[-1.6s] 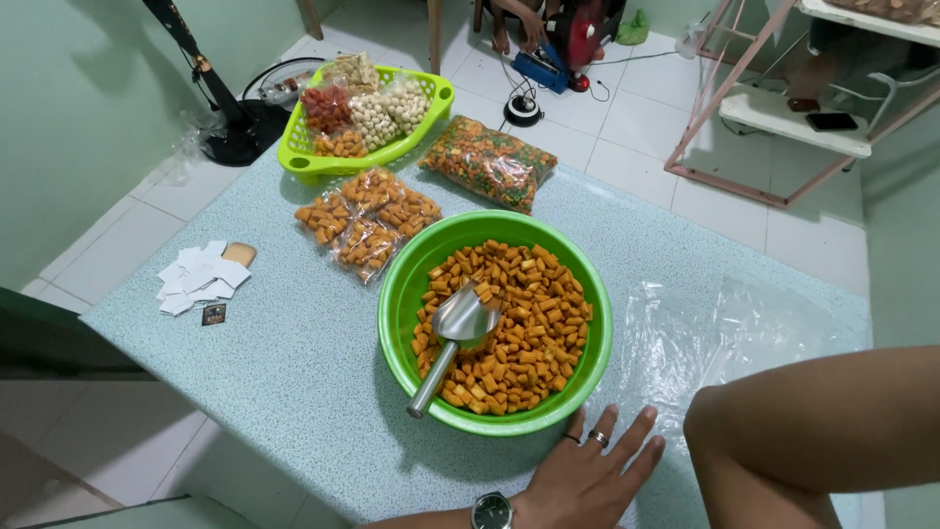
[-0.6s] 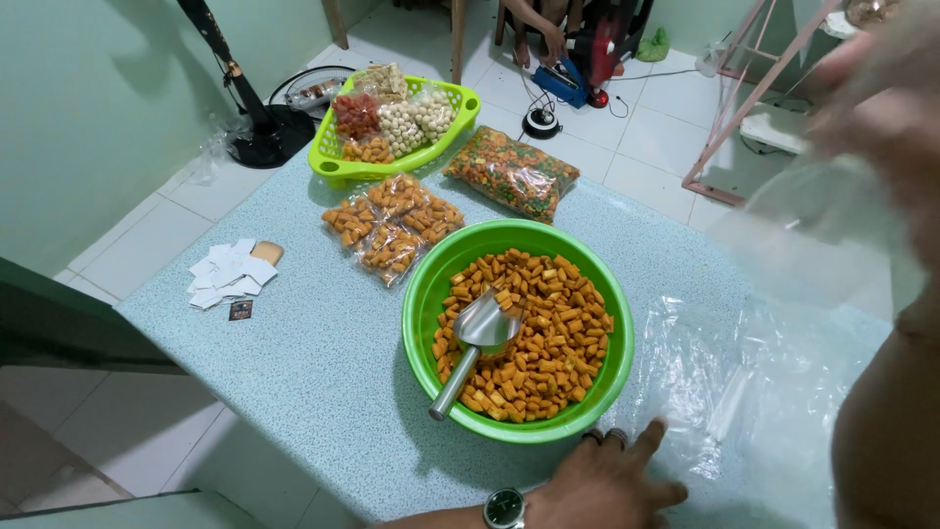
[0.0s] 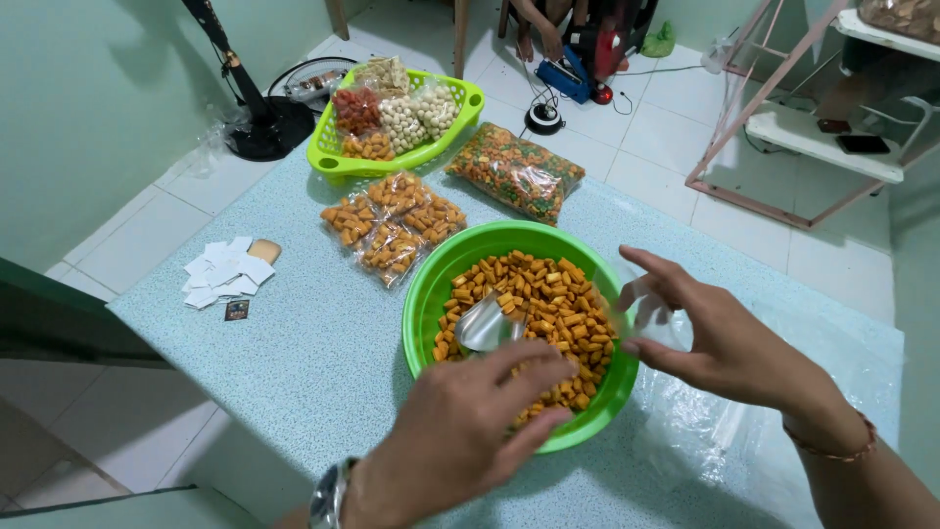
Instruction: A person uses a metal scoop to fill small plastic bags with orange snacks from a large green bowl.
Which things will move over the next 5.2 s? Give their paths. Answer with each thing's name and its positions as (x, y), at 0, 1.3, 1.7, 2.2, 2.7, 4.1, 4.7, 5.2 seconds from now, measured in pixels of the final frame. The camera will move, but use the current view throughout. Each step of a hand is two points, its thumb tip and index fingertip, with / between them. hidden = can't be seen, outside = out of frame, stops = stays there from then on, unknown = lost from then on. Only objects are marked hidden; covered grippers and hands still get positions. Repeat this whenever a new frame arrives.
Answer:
metal scoop: (482, 332) (482, 332) (482, 332) (487, 328) (469, 303) (483, 259) (478, 315) (478, 322)
small clear plastic bag: (632, 312) (592, 333) (591, 339) (632, 317) (643, 333) (615, 327) stops
left hand: (570, 420)/(577, 373) (546, 360)/(615, 358) (522, 358)/(611, 356) (507, 385)/(478, 339) (414, 323)/(447, 274) (474, 296)/(467, 289) (453, 305)/(477, 265) (446, 324)/(474, 268)
right hand: (628, 353)/(619, 250) (608, 388)/(582, 283) (596, 390)/(572, 286) (641, 361)/(622, 274) (649, 379)/(624, 293) (628, 375)/(599, 305) stops

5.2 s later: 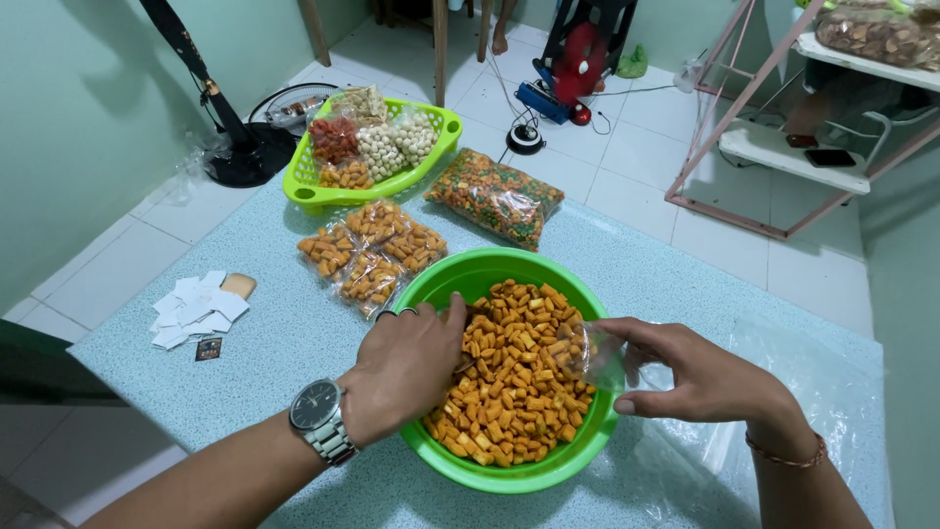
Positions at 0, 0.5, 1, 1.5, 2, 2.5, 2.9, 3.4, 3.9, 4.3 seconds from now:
metal scoop: (463, 350) (458, 352) (472, 361) (464, 326) (439, 324) (457, 350) (469, 361) (473, 364) stops
small clear plastic bag: (595, 354) (595, 354) (600, 352) (604, 336) (598, 338) (583, 350) (581, 360) (580, 363) stops
left hand: (429, 354)/(457, 295) (460, 382)/(449, 319) (480, 375)/(465, 297) (480, 375)/(463, 295) (445, 384)/(434, 291) (459, 413)/(458, 308) (470, 424)/(472, 320) (472, 426)/(476, 326) stops
right hand: (616, 402)/(583, 329) (616, 404)/(584, 329) (615, 404)/(584, 329) (612, 385)/(589, 304) (601, 384)/(584, 299) (594, 390)/(573, 308) (591, 396)/(569, 311) (585, 402)/(563, 315) (584, 405)/(560, 320) (582, 408)/(558, 322)

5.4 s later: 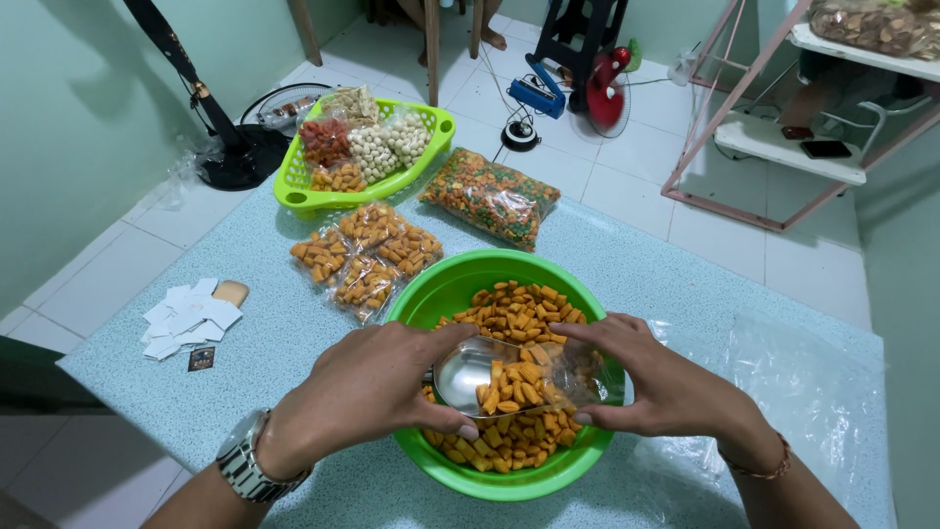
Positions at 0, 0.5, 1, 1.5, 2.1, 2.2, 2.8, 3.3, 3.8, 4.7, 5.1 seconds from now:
metal scoop: (473, 376) (471, 378) (471, 369) (477, 368) (482, 362) (482, 362) (483, 366) (487, 367) (489, 356) stops
left hand: (471, 438)/(473, 344) (472, 439)/(480, 334) (475, 435)/(483, 327) (473, 433)/(485, 323) (480, 426)/(490, 325) (483, 424)/(491, 322) (487, 426)/(494, 322) (488, 426)/(500, 324) (481, 412)/(483, 319) (463, 374)/(494, 315) (462, 381)/(501, 307)
right hand: (576, 417)/(549, 328) (572, 415)/(547, 329) (572, 414)/(548, 326) (560, 409)/(542, 319) (546, 404)/(529, 323) (546, 409)/(529, 322) (546, 413)/(533, 319) (545, 419)/(532, 321) (547, 406)/(538, 310) (551, 395)/(542, 303) (557, 378)/(538, 304)

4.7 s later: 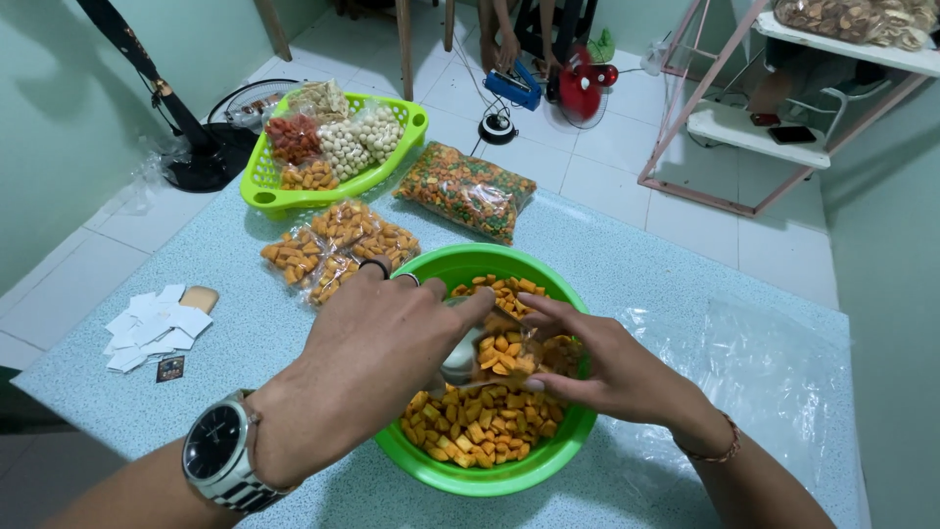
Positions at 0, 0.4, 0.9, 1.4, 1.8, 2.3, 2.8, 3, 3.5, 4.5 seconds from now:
metal scoop: (467, 353) (462, 351) (472, 356) (475, 346) (475, 344) (477, 338) (471, 333) (467, 332) (458, 329) (443, 328)
small clear plastic bag: (543, 353) (544, 355) (548, 366) (551, 364) (551, 365) (549, 365) (549, 361) (549, 360) (548, 362) (545, 374)
left hand: (439, 371)/(468, 310) (438, 378)/(475, 302) (462, 393)/(490, 298) (461, 385)/(499, 287) (480, 378)/(501, 287) (461, 381)/(500, 281) (453, 379)/(497, 274) (446, 374)/(493, 272) (444, 374)/(479, 275) (417, 377)/(458, 271)
right hand: (529, 387)/(516, 296) (533, 370)/(513, 297) (537, 357)/(521, 321) (544, 348)/(532, 320) (546, 347)/(535, 323) (550, 339)/(536, 332) (552, 331)/(540, 317) (552, 326)/(539, 319) (552, 322)/(539, 318) (540, 337)/(524, 326)

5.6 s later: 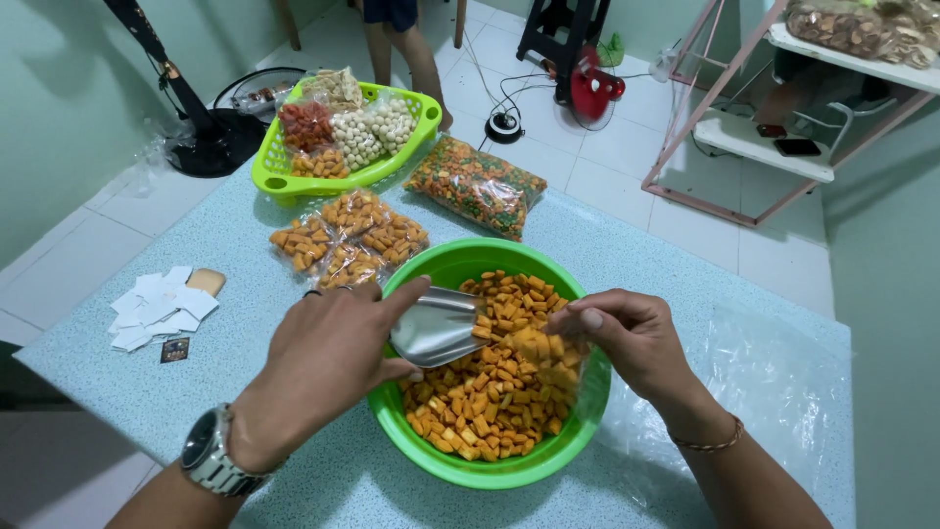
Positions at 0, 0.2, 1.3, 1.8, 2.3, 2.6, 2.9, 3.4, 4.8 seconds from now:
metal scoop: (430, 326) (447, 336) (362, 346) stops
small clear plastic bag: (555, 360) (562, 353) (531, 352) (513, 329) (504, 329) (507, 324) (517, 329) (530, 345) (562, 361)
left hand: (417, 376)/(428, 283) (428, 380)/(445, 300) (524, 305)/(528, 296) (489, 283)/(475, 249) (477, 291)/(448, 231) (510, 329)/(484, 255) (522, 350)/(498, 266) (521, 360)/(505, 286) (499, 350)/(506, 314)
right hand: (587, 317)/(569, 310) (598, 301)/(578, 290) (521, 384)/(506, 309) (514, 388)/(497, 335) (507, 391)/(490, 349) (518, 374)/(500, 340) (519, 372)/(504, 343) (532, 374)/(527, 365) (594, 398)/(579, 362)

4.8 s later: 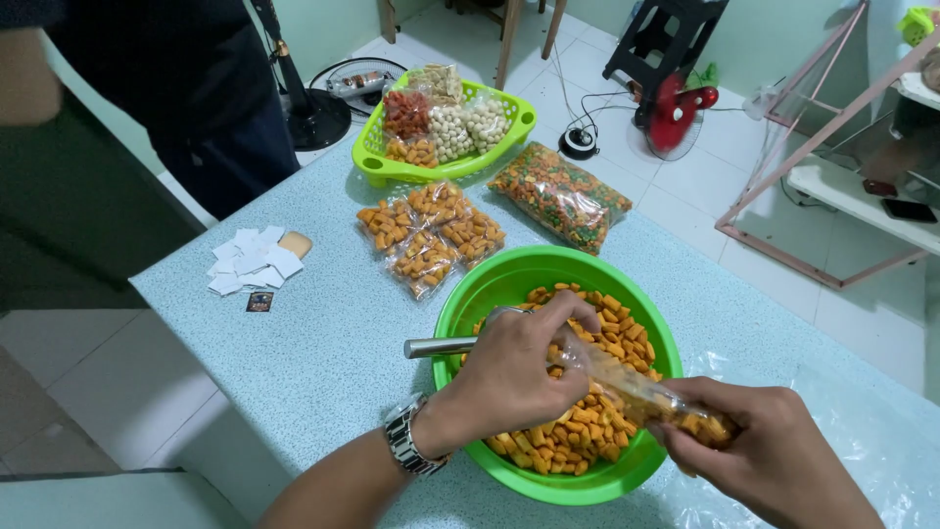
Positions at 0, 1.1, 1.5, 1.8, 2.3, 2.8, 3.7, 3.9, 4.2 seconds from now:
small clear plastic bag: (639, 391) (711, 386) (617, 335) (606, 349) (600, 365) (612, 388) (607, 415) (607, 418) (605, 411)
left hand: (580, 366)/(593, 331) (576, 367)/(601, 337) (608, 367)/(589, 326) (598, 384)/(581, 361) (603, 379)/(598, 377) (604, 383)/(578, 394) (585, 344)/(585, 344) (584, 340)/(579, 357) (581, 332)/(577, 351)
right hand: (664, 436)/(651, 395) (713, 420)/(699, 377) (619, 401)/(603, 336) (610, 399)/(592, 369) (608, 389)/(591, 402) (617, 399)/(589, 400) (609, 420)/(595, 338) (611, 424)/(593, 347) (617, 419)/(610, 337)

